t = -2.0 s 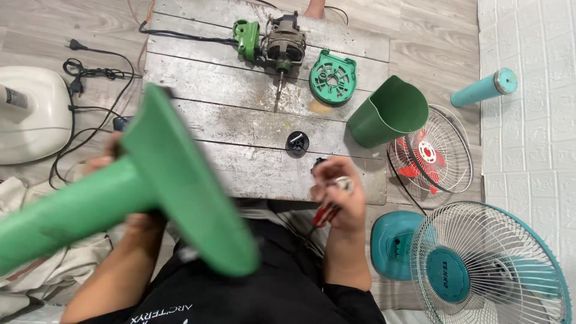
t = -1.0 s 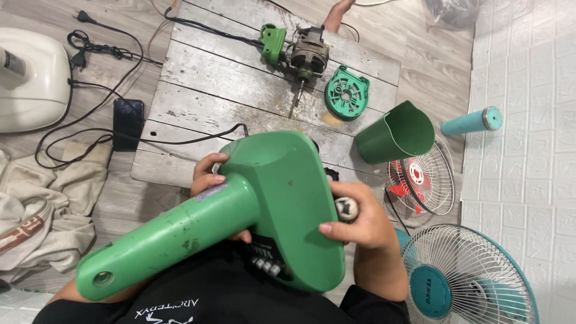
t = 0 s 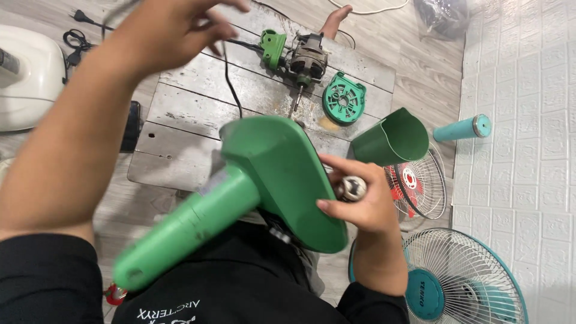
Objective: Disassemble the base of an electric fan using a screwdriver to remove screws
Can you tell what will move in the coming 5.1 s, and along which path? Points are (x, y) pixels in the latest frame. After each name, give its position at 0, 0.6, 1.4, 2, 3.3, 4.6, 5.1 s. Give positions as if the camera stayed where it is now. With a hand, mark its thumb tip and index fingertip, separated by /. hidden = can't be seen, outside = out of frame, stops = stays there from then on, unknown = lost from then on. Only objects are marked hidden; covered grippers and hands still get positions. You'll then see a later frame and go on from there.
green fan base with black underside: (265, 184) (230, 141) (203, 135) (200, 136) (206, 152) stops
screwdriver with flag-pattern handle: (351, 188) (278, 129) (288, 173) (324, 202) (309, 137) (288, 121) (284, 117)
left hand: (227, 34)/(240, 10) (194, 90)/(208, 32) (198, 195)/(179, 114) (173, 180)/(138, 97) (165, 130)/(188, 68) (167, 133)/(191, 64) (167, 128)/(194, 60)
right hand: (323, 209)/(318, 161) (252, 139)/(261, 63) (287, 150)/(288, 122) (384, 188)/(362, 181) (367, 151)/(378, 144) (325, 154)/(354, 138) (327, 165)/(333, 138)

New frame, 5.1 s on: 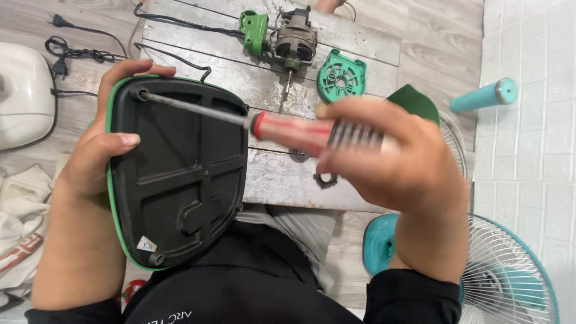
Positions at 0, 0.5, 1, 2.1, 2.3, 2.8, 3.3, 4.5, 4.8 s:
screwdriver with flag-pattern handle: (256, 124) (264, 89) (275, 86) (271, 88) (271, 93) (275, 92) (266, 92) (289, 86) (284, 90)
left hand: (126, 148)/(148, 61) (127, 150)/(143, 63) (124, 157)/(139, 69) (131, 148)/(145, 62) (131, 147)/(146, 63) (127, 150)/(142, 62) (129, 148)/(142, 62) (141, 148)/(157, 66) (142, 146)/(156, 65)
right hand: (314, 174)/(317, 146) (319, 108)/(324, 86) (372, 42)/(354, 20) (331, 124)/(327, 71) (326, 101)/(325, 81) (338, 84)/(339, 77) (313, 105)/(328, 95) (368, 89)/(365, 73) (360, 121)/(370, 82)

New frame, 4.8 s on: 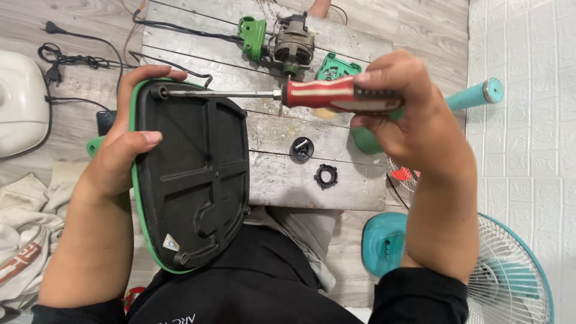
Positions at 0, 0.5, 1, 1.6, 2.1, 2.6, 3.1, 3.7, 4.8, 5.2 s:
screwdriver with flag-pattern handle: (286, 94) (293, 99) (281, 92) (293, 87) (290, 90) (288, 89) (283, 96) (289, 96) (288, 108) (297, 110)
right hand: (357, 122)/(366, 85) (346, 97)/(347, 81) (321, 112)/(343, 101) (341, 106)/(359, 87) (370, 100)/(385, 76) (326, 111)/(333, 84) (346, 110)/(394, 70) (350, 118)/(372, 96) (347, 130)/(350, 126) (371, 110)/(377, 85)

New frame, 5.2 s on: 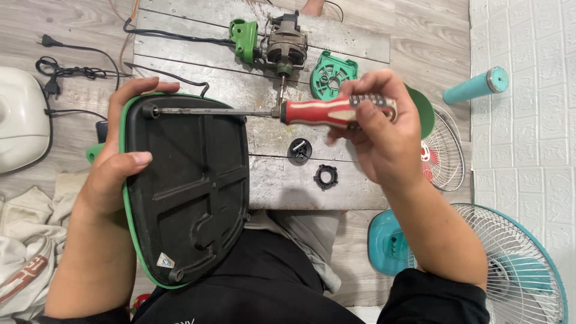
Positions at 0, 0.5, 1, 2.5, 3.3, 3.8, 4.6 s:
right hand: (360, 108)/(366, 81) (335, 141)/(376, 93) (333, 136)/(358, 136) (344, 109)/(344, 83) (361, 98)/(353, 74) (338, 132)/(357, 106) (330, 133)/(362, 142)

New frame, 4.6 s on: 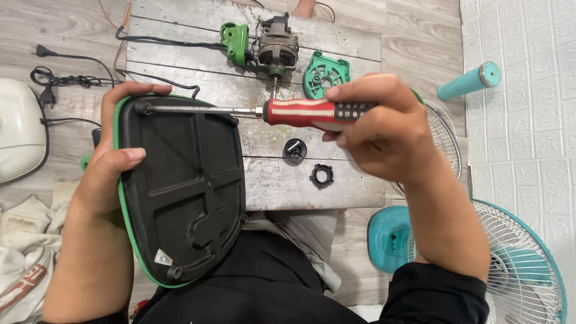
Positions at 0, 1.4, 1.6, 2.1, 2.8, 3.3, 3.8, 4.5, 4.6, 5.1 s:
screwdriver with flag-pattern handle: (267, 112) (272, 106) (274, 101) (265, 118) (268, 113) (269, 104) (266, 118) (266, 108) (265, 112) (273, 104)
right hand: (324, 133)/(355, 140) (331, 108)/(346, 67) (325, 116)/(343, 80) (318, 143)/(345, 123) (332, 127)/(357, 149) (328, 121)/(346, 81) (332, 131)/(338, 130) (341, 117)/(342, 113) (333, 126)/(341, 119) (326, 127)/(346, 84)

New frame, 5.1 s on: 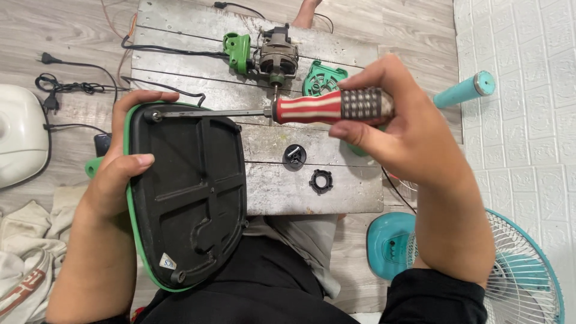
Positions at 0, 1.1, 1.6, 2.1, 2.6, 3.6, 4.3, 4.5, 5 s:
screwdriver with flag-pattern handle: (276, 110) (274, 114) (272, 111) (277, 118) (282, 112) (290, 96) (289, 113) (284, 123) (281, 111)
left hand: (144, 168)/(156, 94) (147, 167)/(160, 94) (149, 165)/(163, 92) (146, 164)/(158, 90) (145, 165)/(158, 92) (159, 172)/(173, 98) (153, 176)/(169, 99) (152, 175)/(167, 100) (148, 172)/(163, 96)
right hand: (328, 132)/(346, 90) (328, 119)/(339, 126) (338, 138)/(359, 91) (344, 149)/(360, 102) (341, 117)/(342, 117) (367, 102)/(415, 4) (368, 135)/(370, 138) (353, 150)/(380, 112) (359, 130)/(359, 103)

